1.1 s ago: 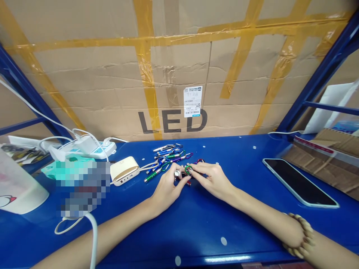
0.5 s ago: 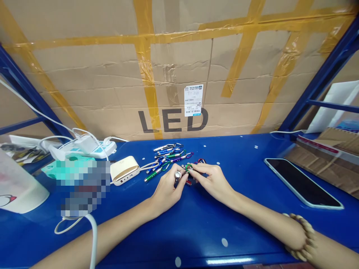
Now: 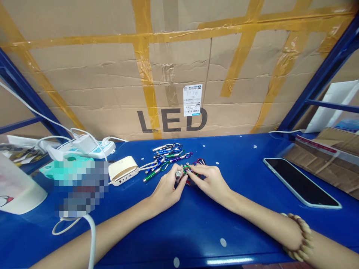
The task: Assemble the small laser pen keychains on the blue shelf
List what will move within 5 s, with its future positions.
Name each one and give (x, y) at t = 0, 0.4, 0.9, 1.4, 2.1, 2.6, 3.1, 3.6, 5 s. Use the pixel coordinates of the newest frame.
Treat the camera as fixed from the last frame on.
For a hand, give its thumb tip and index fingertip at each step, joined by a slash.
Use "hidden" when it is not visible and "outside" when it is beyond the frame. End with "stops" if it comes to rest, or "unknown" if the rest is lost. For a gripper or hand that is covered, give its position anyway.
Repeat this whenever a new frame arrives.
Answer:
red laser pen: (178, 178) (179, 177) (179, 177) (178, 175) (176, 175) (183, 178) (184, 177) (175, 171) (181, 177)
green carabiner clip: (187, 169) (186, 169) (186, 170) (187, 172) (186, 168) (204, 151) (209, 159) (209, 159) hidden
left hand: (186, 176)/(181, 178) (186, 176)/(181, 178) (183, 174)/(182, 177) (183, 172)/(181, 178) (183, 174)/(180, 177) (189, 180)/(185, 180) (186, 181)/(185, 180) (180, 168)/(179, 171) (177, 184)/(186, 169)
right hand: (189, 170)/(185, 176) (189, 172)/(184, 177) (184, 176)/(182, 180) (187, 178)/(182, 179) (190, 172)/(184, 172) (206, 152)/(200, 152) (216, 155)/(210, 153) (188, 220)/(178, 205) (196, 156)/(196, 157)

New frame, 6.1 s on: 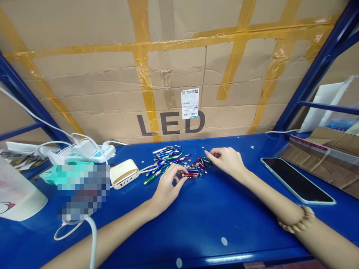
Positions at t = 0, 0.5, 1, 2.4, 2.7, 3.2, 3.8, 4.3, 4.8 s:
green laser pen: (153, 177) (153, 177) (153, 177) hidden (180, 182) (190, 178) (199, 193) (198, 193) (197, 192)
green carabiner clip: hidden hidden hidden hidden hidden (195, 174) (205, 187) (205, 186) (204, 182)
left hand: (186, 176)/(188, 174) (188, 181)/(187, 176) (182, 180)/(187, 176) (175, 167)/(179, 166) (178, 172)/(181, 171) (183, 174)/(187, 172) (199, 190)/(200, 185) stops
right hand: (206, 151)/(212, 161) (208, 153)/(212, 160) (206, 154)/(210, 161) (205, 168)/(207, 166) (192, 176)/(188, 166) (196, 182)/(186, 172) (205, 194)/(194, 189) (201, 194)/(196, 195) (202, 188)/(203, 196)

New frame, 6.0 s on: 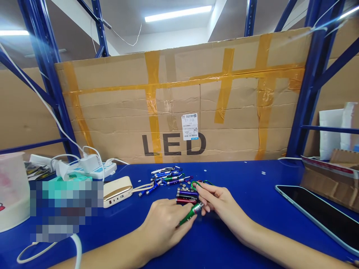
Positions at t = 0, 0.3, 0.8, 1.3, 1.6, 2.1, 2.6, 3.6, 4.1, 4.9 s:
green laser pen: (190, 214) (179, 199) (182, 198) (188, 202) (189, 202) (176, 194) (181, 196) (198, 254) (192, 209) (190, 207)
green carabiner clip: (195, 186) (202, 176) hidden hidden hidden hidden hidden hidden hidden hidden
left hand: (193, 215)/(196, 214) (184, 198)/(182, 203) (186, 199)/(188, 199) (188, 204)/(186, 208) (186, 205)/(185, 210) (179, 192)/(178, 199) (180, 196)/(187, 192) (197, 261)/(203, 254) (189, 210)/(197, 206) (160, 186)/(161, 185)
right hand: (197, 183)/(201, 204) (202, 178)/(196, 176) (198, 185)/(199, 193) (191, 188)/(199, 207) (192, 189)/(202, 207) (207, 175)/(217, 189) (201, 196)/(210, 204) (202, 188)/(205, 191) (201, 194)/(201, 198) (204, 190)/(198, 189)

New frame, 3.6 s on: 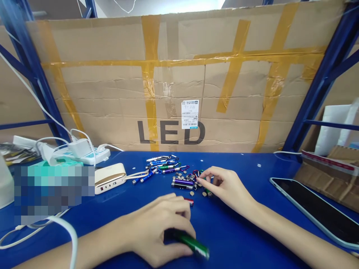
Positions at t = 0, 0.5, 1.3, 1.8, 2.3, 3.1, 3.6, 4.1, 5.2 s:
green laser pen: (191, 244) (187, 199) stops
blue laser pen: (146, 178) (146, 178) hidden hidden (167, 174) (180, 183) (179, 183) (181, 190) (175, 195)
left hand: (190, 250)/(196, 242) (184, 200)/(192, 196) (155, 174)/(156, 174) (149, 173)/(153, 169) (165, 170)/(173, 167) (178, 181)/(178, 179) (178, 183)/(180, 180) (182, 191)/(187, 183) (182, 191)/(183, 188)
right hand: (199, 179)/(201, 181) (197, 184)/(197, 187) (201, 181)/(195, 179) (200, 180)/(194, 177) (194, 184)/(191, 171) (193, 182)/(189, 196) (191, 189)/(183, 180) (190, 191)/(181, 186) (196, 186)/(195, 186)

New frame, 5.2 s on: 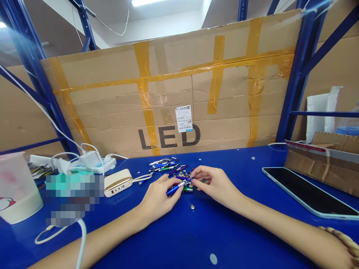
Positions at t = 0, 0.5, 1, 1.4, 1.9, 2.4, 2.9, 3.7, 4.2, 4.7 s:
blue laser pen: (174, 189) (175, 188) (176, 184) (176, 185) (175, 182) (175, 182) (178, 182) (175, 180) (171, 179) (172, 180)
left hand: (181, 186)/(183, 184) (181, 188)/(187, 178) (179, 186)/(184, 177) (181, 186)/(188, 179) (179, 181)/(183, 171) (178, 180)/(184, 179) (180, 183)/(187, 173) (178, 180)/(183, 171) (176, 177)/(178, 170) (178, 178)/(177, 178)
right hand: (192, 180)/(191, 180) (195, 189)/(192, 189) (188, 188)/(188, 188) (189, 188)/(188, 189) (191, 183)/(188, 187) (191, 185)/(189, 189) (188, 192)/(187, 192) (188, 184)/(190, 186) (189, 181)/(188, 182) (189, 183)/(188, 184)

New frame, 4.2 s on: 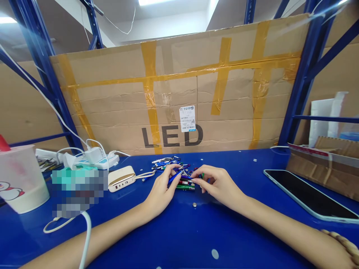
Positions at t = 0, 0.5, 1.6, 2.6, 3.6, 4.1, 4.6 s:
blue laser pen: (175, 177) (175, 178) (182, 176) (184, 181) (183, 185) (177, 186) (178, 188)
left hand: (180, 174)/(181, 168) (182, 176)/(181, 176) (180, 179)/(188, 173) (182, 183)/(193, 176) (185, 186)/(190, 187) (185, 181)/(183, 192) (187, 183)/(187, 192)
right hand: (193, 179)/(191, 181) (193, 181)/(191, 182) (190, 179)/(183, 175) (187, 182)/(181, 178) (186, 195)/(182, 192) (188, 192)/(185, 194) (188, 193)/(193, 202)

